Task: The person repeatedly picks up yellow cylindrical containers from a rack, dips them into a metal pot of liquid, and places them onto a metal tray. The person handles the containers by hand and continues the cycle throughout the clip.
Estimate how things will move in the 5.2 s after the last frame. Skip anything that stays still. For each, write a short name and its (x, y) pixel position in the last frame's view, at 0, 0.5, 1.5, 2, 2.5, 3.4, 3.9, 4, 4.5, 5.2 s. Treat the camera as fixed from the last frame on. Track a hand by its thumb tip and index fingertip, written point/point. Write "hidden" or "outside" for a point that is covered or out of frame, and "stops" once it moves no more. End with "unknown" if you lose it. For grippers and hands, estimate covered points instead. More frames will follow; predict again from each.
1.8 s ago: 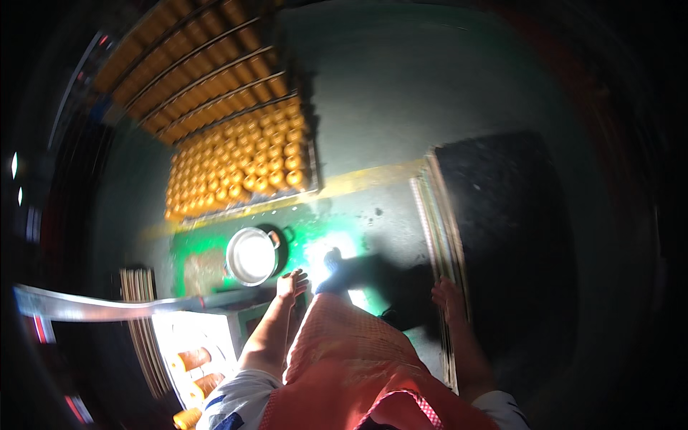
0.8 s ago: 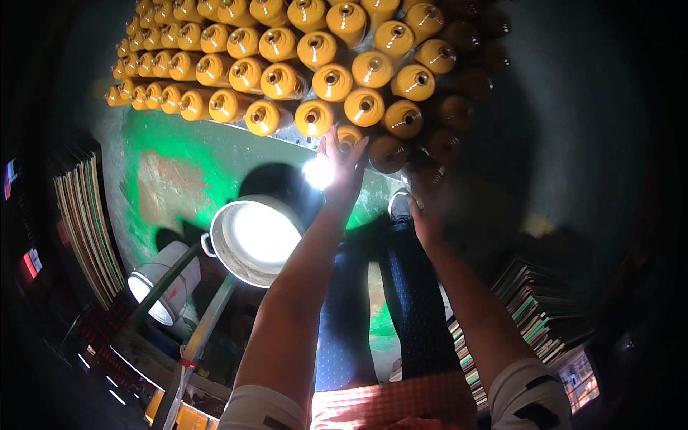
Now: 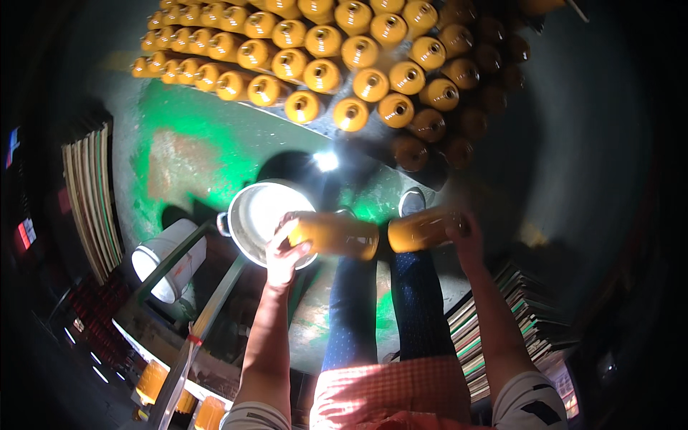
yellow bottle: (332, 235) (234, 348) (214, 399) outside (286, 429) (184, 419) (181, 413) (184, 418) (184, 418) hidden
yellow bottle: (427, 229) (325, 342) outside outside outside (163, 388) (182, 419) (182, 419) (182, 419) hidden
left hand: (309, 246)/(299, 220) (218, 333)/(228, 312) (208, 377)/(205, 372) (281, 415)/(289, 418) (274, 410)/(282, 410) (185, 399)/(175, 397) (185, 393)/(178, 392) (203, 403)/(198, 400) (263, 406)/(265, 400) (386, 212)/(401, 186)
right hand: (446, 231)/(451, 211) (328, 303)/(315, 295) (257, 413)/(224, 409) (409, 389)/(376, 385) (285, 407)/(276, 407) (175, 344)/(161, 343) (287, 392)/(278, 388) (335, 390)/(330, 385) (333, 365)/(325, 356) (438, 216)/(451, 192)

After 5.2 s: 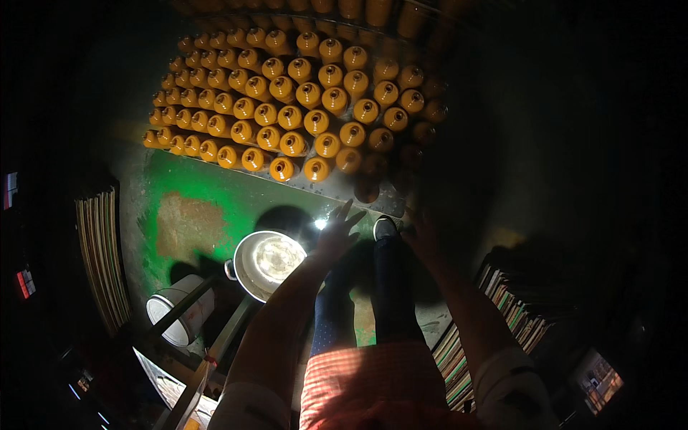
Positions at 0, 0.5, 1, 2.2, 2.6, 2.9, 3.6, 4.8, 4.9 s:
yellow bottle: (367, 190) (365, 186) (335, 244) (226, 356) (229, 342) (280, 384) outside outside outside
yellow bottle: (405, 181) (401, 173) (392, 217) (203, 387) (220, 417) (359, 412) (412, 393) outside outside
left hand: (357, 234)/(364, 212) (369, 202)/(377, 191) (326, 260)/(323, 242) (234, 345)/(236, 324) (229, 338)/(236, 328) (248, 379)/(260, 371) outside outside outside
right hand: (403, 232)/(408, 209) (390, 194)/(391, 176) (410, 224)/(412, 205) (227, 331)/(214, 349) (242, 341)/(227, 357) (373, 331)/(338, 343) (444, 344)/(409, 329) (204, 426)/(192, 425) outside

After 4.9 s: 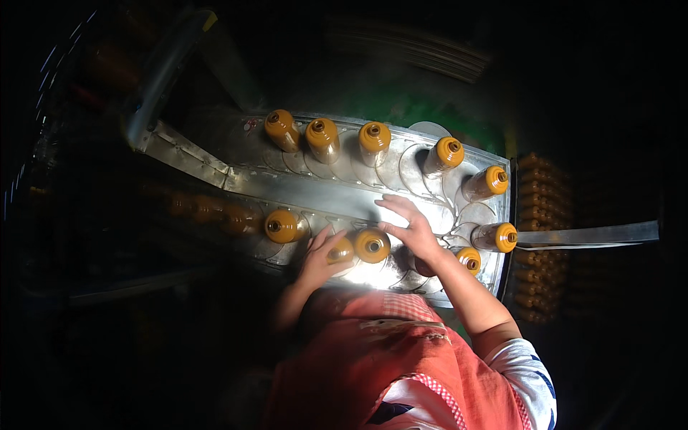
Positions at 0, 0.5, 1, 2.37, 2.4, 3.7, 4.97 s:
yellow bottle: (340, 250) (404, 255) (438, 260) hidden hidden hidden hidden
yellow bottle: (520, 282) (520, 282) (520, 282) (520, 282) (520, 282) (536, 294) (545, 236)
yellow bottle: (523, 298) (523, 298) (523, 298) (523, 298) (523, 298) (527, 315) (570, 255)
left hand: (347, 261)/(344, 234) (361, 246)/(363, 230) (400, 263)/(401, 244) (520, 294)/(522, 292) (519, 294)/(522, 291) (524, 301)/(531, 298) (536, 234)/(544, 239)
right hand: (380, 230)/(378, 203) (395, 258)/(399, 244) (446, 293)/(456, 277) (506, 335)/(509, 332) (512, 329)/(516, 326) (519, 321)/(524, 317) (566, 261)/(555, 251)

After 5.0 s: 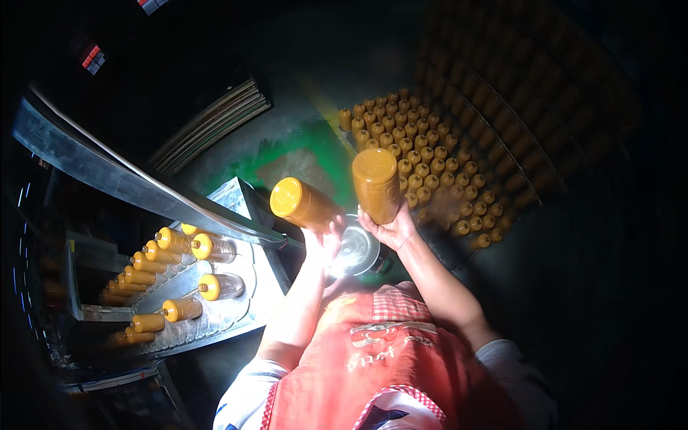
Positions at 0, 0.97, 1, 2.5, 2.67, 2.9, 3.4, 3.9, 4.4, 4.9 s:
yellow bottle: (304, 205) (300, 174) (303, 173) (204, 367) (166, 345) (142, 283) (157, 254) (160, 275) hidden hidden
yellow bottle: (377, 185) (367, 159) (368, 160) (218, 282) (223, 253) (201, 251) (175, 247) (175, 247) hidden hidden
left hand: (302, 209)/(326, 202) (294, 183)/(319, 178) (296, 181)/(320, 177) (191, 356)/(196, 345) (152, 339)/(154, 325) (149, 278)/(140, 266) (172, 250)/(165, 239) (287, 330)/(292, 325) (363, 287)/(365, 289) (429, 237)/(433, 228)
right hand: (400, 188)/(365, 195) (393, 176)/(352, 173) (398, 178)/(357, 174) (250, 259)/(246, 243) (242, 240)/(236, 227) (233, 237)/(229, 224) (321, 299)/(321, 290) (329, 315)/(325, 308) (422, 305)/(420, 298) (461, 306)/(465, 300)

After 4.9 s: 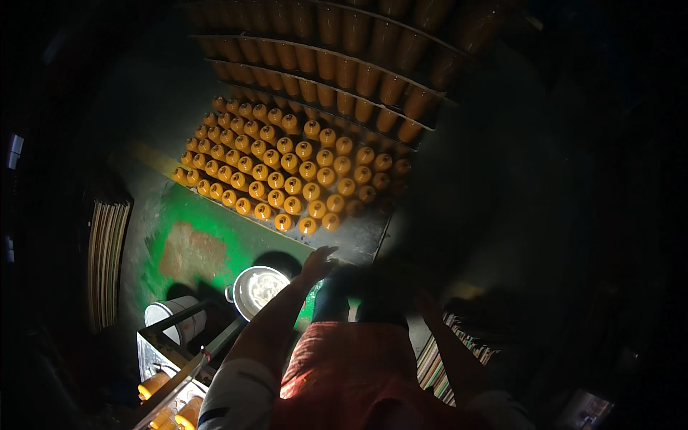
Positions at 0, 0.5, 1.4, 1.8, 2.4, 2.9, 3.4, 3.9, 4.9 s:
yellow bottle: (330, 221) (332, 214) (335, 230) (315, 281) (248, 366) (194, 355) (177, 361) (176, 368) outside
yellow bottle: hidden (385, 189) (386, 203) (391, 247) (297, 304) (202, 318) (191, 330) (222, 352) (321, 401)
left hand: (337, 261)/(336, 245) (338, 233)/(339, 217) (341, 248)/(338, 236) (319, 295)/(310, 281) (229, 380)/(215, 357) (200, 347)/(208, 333) (190, 349)/(194, 337) (187, 351)/(196, 340) outside
right hand: (414, 299)/(416, 289) (385, 212)/(384, 194) (397, 220)/(396, 212) (402, 260)/(403, 244) (327, 276)/(319, 253) (223, 298)/(209, 318) (211, 310)/(194, 328) (235, 329)/(215, 336) (320, 380)/(309, 386)

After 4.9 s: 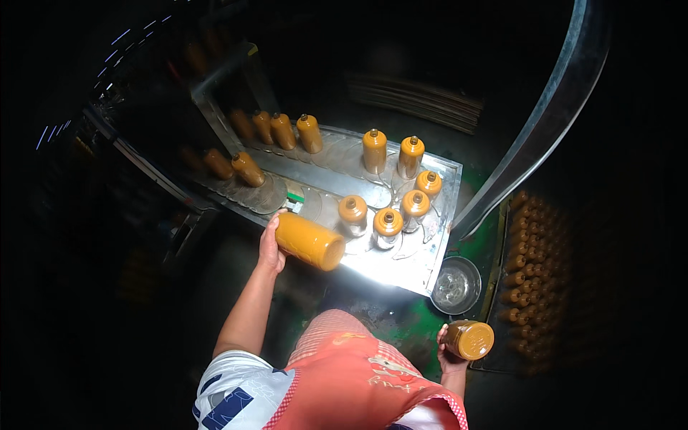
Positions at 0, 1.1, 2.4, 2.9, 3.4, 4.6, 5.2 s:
yellow bottle: (308, 241) (354, 123) (321, 135) hidden hidden hidden hidden
yellow bottle: (468, 340) (393, 218) (434, 179) hidden hidden hidden hidden
yellow bottle: (501, 294) (501, 294) (501, 294) (501, 294) (501, 294) (511, 298) (520, 253)
yellow bottle: (508, 326) (508, 326) (508, 326) (508, 326) (508, 326) (511, 358) (544, 300)
left hand: (278, 217)/(287, 209) (380, 145)/(382, 131) (432, 317)/(432, 317) (485, 306)/(486, 305) (492, 305)/(499, 298) (501, 304)/(508, 293) (510, 234)/(511, 230)
right hand: (472, 334)/(458, 325) (383, 232)/(391, 218) (439, 363)/(441, 356) (455, 395)/(457, 392) (491, 346)/(502, 341) (510, 366)/(519, 363) (557, 322)/(552, 311)

